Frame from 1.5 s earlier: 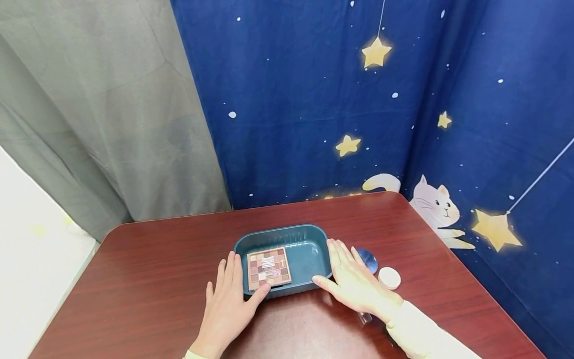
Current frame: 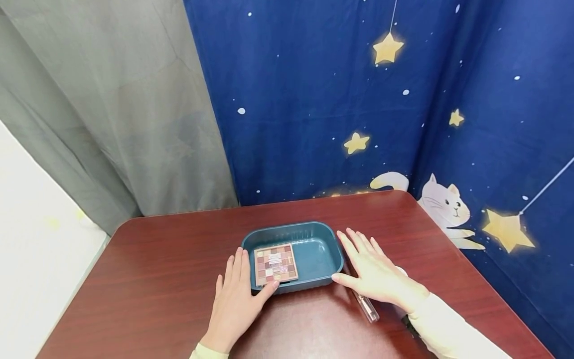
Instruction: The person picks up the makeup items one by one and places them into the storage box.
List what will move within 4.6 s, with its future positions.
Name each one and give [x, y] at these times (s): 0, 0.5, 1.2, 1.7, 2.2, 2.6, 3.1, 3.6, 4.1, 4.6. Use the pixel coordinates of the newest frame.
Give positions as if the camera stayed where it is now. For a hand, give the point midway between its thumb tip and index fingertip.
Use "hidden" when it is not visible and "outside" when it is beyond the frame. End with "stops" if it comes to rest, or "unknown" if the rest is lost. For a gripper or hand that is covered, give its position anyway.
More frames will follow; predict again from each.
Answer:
round blue compact: [370, 261] [370, 261] [370, 261] [370, 261] [360, 262] [360, 262] [356, 256] [351, 249] [344, 243] [335, 240]
right hand: [331, 255] [339, 254] [347, 261] [351, 264] [352, 263] [350, 262] [349, 254] [345, 247] [339, 241] [329, 240]

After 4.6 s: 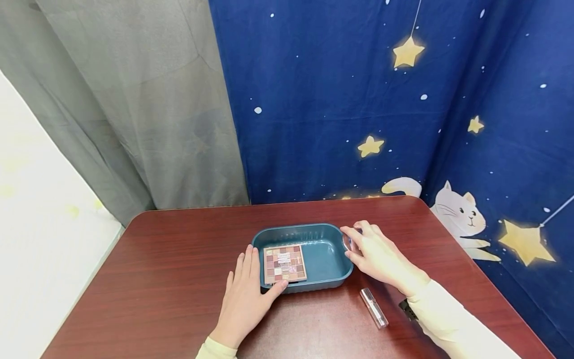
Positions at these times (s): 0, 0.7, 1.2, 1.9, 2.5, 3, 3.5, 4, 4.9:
round blue compact: [351, 241] [335, 240] [324, 241] [320, 251] [320, 253] [319, 255] [320, 255] stops
right hand: [339, 242] [322, 240] [312, 243] [312, 260] [310, 258] [308, 260] [310, 258] [314, 252] [338, 249]

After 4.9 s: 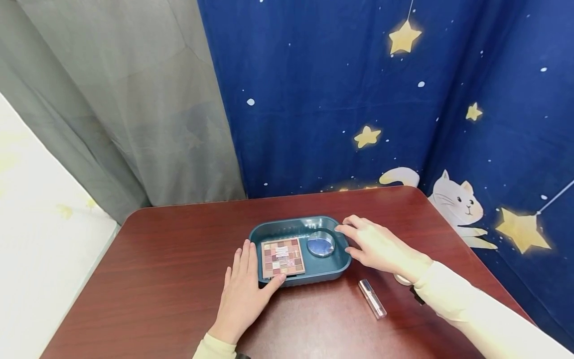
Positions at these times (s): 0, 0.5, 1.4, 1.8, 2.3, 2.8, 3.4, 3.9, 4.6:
small round white concealer pot: [404, 278] [404, 278] [404, 278] [404, 278] [404, 278] [403, 276] [403, 277] [400, 273] [391, 263]
right hand: [336, 241] [349, 243] [366, 257] [375, 262] [385, 273] [390, 278] [393, 279] [391, 274] [381, 265]

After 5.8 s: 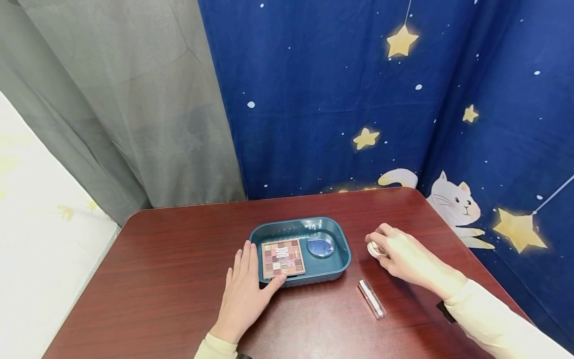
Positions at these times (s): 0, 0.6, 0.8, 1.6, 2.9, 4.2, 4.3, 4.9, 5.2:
small round white concealer pot: [377, 248] [364, 241] [359, 240] [338, 240] [323, 251] [324, 263] stops
right hand: [368, 250] [355, 242] [350, 240] [328, 243] [313, 254] [316, 262] stops

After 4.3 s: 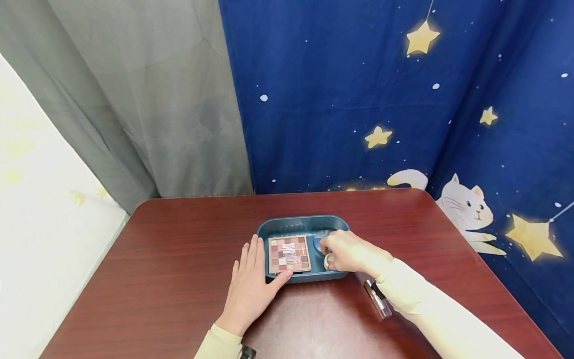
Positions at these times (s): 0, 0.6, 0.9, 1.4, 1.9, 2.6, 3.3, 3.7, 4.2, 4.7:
right hand: [324, 260] [325, 260] [325, 260] [315, 255] [319, 250] [344, 241] [363, 252] [366, 270] [369, 291] [372, 296]

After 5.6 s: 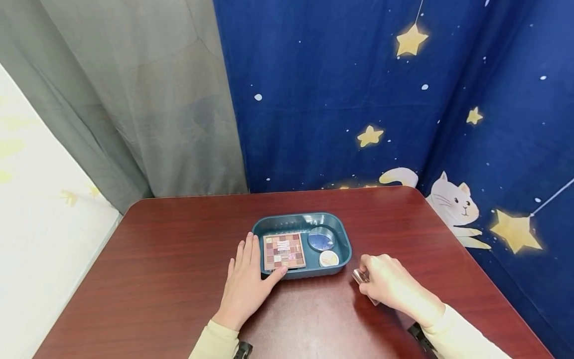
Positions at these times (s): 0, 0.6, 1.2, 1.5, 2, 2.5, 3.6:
clear and silver lipstick tube: [366, 286] [359, 283] [346, 259] [339, 250] [330, 245] [321, 246] [311, 251]
right hand: [360, 282] [353, 276] [339, 251] [332, 244] [325, 239] [315, 243] [304, 249]

